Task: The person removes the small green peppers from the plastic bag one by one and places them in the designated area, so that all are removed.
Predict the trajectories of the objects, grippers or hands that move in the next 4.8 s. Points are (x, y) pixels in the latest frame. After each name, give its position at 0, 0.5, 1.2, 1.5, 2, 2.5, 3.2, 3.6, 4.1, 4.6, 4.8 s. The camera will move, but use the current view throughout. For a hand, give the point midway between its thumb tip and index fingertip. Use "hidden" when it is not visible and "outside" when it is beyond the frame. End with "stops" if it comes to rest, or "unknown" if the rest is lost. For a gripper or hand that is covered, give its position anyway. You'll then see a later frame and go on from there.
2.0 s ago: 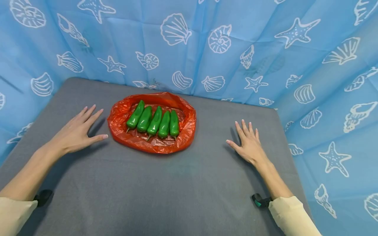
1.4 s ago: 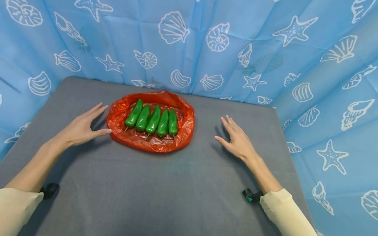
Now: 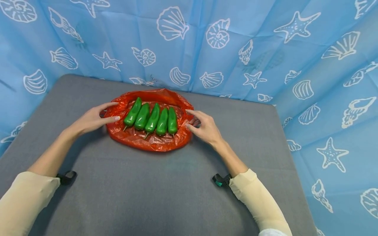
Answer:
small green pepper: (172, 122) (172, 122) (172, 122) (172, 121) (171, 119) (172, 118) (173, 114) (175, 110) (183, 101) (200, 100) (204, 100)
right hand: (189, 119) (180, 119) (173, 121) (172, 122) (173, 120) (176, 119) (178, 116) (179, 113) (189, 105) (205, 104) (209, 104)

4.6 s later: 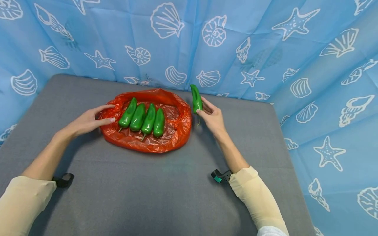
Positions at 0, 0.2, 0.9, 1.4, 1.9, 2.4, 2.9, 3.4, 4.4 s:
small green pepper: (197, 100) (201, 100) (211, 101) (214, 105) (214, 104) (212, 105) stops
right hand: (202, 104) (206, 103) (216, 105) (219, 106) (219, 107) (216, 108) (214, 107) (217, 106) (209, 107)

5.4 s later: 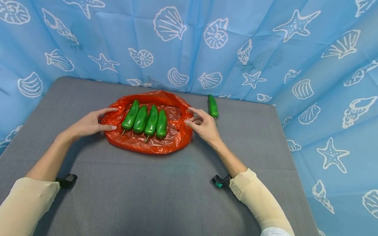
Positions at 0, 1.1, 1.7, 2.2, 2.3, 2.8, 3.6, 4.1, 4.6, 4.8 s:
small green pepper: (162, 125) (162, 125) (162, 125) (162, 123) (162, 123) (162, 123) (166, 119) (172, 117) (181, 115) (184, 115)
right hand: (191, 115) (173, 120) (166, 124) (163, 124) (162, 124) (162, 123) (167, 120) (174, 119) (182, 117) (186, 116)

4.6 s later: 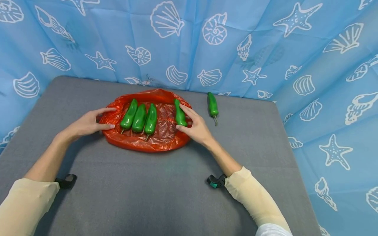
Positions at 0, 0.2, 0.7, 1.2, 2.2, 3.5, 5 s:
small green pepper: (180, 114) (183, 113) (193, 110) (203, 106) (220, 104) (222, 106) (222, 107)
right hand: (181, 115) (185, 114) (194, 110) (206, 108) (222, 104) (225, 107) (226, 102)

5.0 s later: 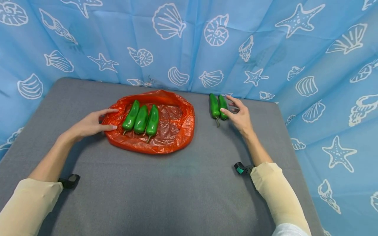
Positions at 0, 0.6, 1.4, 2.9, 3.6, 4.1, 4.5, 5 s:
right hand: (228, 103) (215, 104) (195, 111) (167, 120) (160, 122) (156, 123) (154, 124) (153, 124)

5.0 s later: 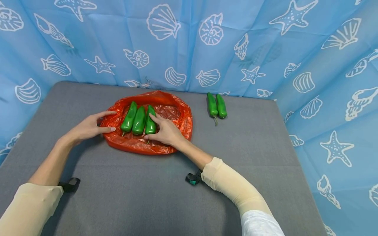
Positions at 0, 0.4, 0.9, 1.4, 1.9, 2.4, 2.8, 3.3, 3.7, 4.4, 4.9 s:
small green pepper: (151, 121) (152, 120) (155, 118) (159, 115) (166, 110) (176, 107) (184, 105) (197, 103) (208, 103) (223, 101) (228, 102)
right hand: (151, 124) (152, 123) (155, 122) (160, 119) (168, 114) (177, 110) (186, 109) (199, 107) (210, 105) (225, 103) (231, 104)

